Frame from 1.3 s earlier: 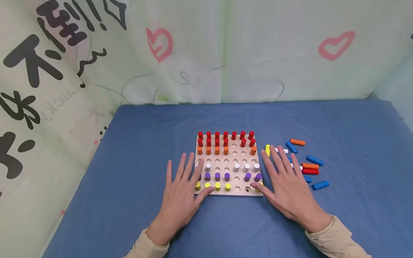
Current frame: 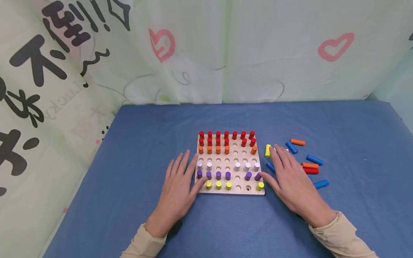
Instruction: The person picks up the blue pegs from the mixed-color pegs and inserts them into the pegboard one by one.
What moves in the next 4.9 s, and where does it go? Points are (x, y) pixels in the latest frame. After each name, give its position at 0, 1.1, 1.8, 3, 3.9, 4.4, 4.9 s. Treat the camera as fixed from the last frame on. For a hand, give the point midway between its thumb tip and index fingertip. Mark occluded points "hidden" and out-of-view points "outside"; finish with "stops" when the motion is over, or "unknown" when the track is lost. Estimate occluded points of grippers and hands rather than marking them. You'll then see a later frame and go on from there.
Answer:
left hand: (208, 166) (206, 160) (205, 158) (204, 154) (204, 157) stops
right hand: (268, 160) (273, 164) (274, 165) (273, 167) (273, 168) (274, 166) (274, 163)

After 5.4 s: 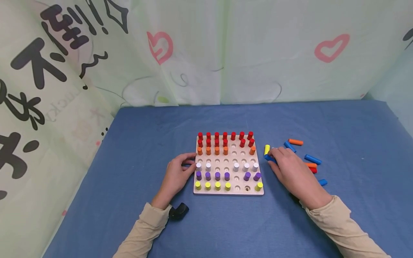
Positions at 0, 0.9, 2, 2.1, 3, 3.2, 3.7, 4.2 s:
blue cylindrical peg: (269, 158) (264, 155) (256, 146) (255, 146) (244, 146) (241, 146) (234, 145) (229, 145)
right hand: (272, 160) (265, 156) (257, 150) (255, 151) (245, 150) (243, 149) (237, 148) (232, 148)

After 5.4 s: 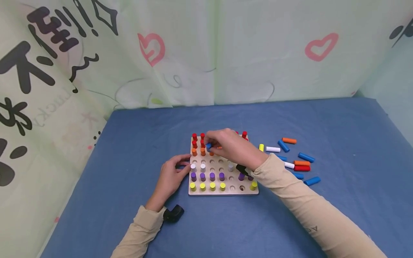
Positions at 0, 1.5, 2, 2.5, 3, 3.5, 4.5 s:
blue cylindrical peg: (209, 146) (196, 151) (195, 154) (194, 156) stops
right hand: (214, 149) (201, 153) (200, 155) (199, 157) stops

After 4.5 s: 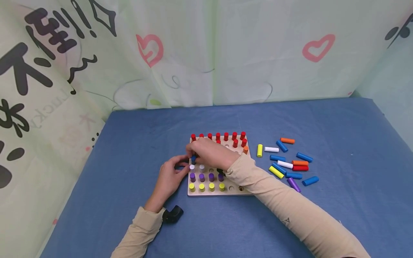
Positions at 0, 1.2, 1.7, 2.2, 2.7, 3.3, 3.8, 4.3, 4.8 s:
right hand: (198, 160) (202, 158) (209, 157) (218, 155) (227, 154) (241, 155) (252, 154) (262, 154) (270, 158)

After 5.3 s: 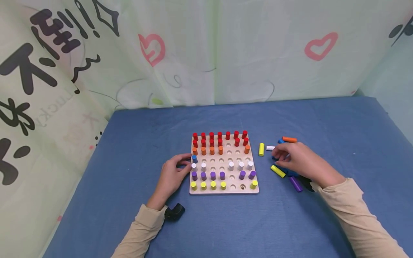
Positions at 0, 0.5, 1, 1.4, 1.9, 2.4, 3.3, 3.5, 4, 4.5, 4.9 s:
blue cylindrical peg: (281, 167) (281, 167) (276, 165) (276, 164) (276, 163) (275, 160) (268, 151) (265, 149) (258, 147) (250, 146) (243, 146)
right hand: (278, 160) (280, 163) (278, 164) (278, 164) (279, 164) (278, 159) (271, 152) (268, 152) (261, 149) (254, 148) (248, 148)

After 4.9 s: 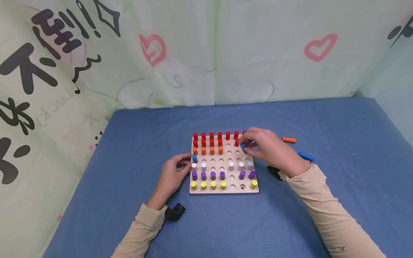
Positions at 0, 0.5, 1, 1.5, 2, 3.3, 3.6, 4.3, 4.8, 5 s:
blue cylindrical peg: (243, 145) (235, 146) (228, 146) (222, 148) (218, 149) (207, 153) (205, 154) (203, 157) stops
right hand: (248, 148) (240, 148) (233, 148) (227, 150) (223, 150) (210, 154) (210, 155) (207, 158) stops

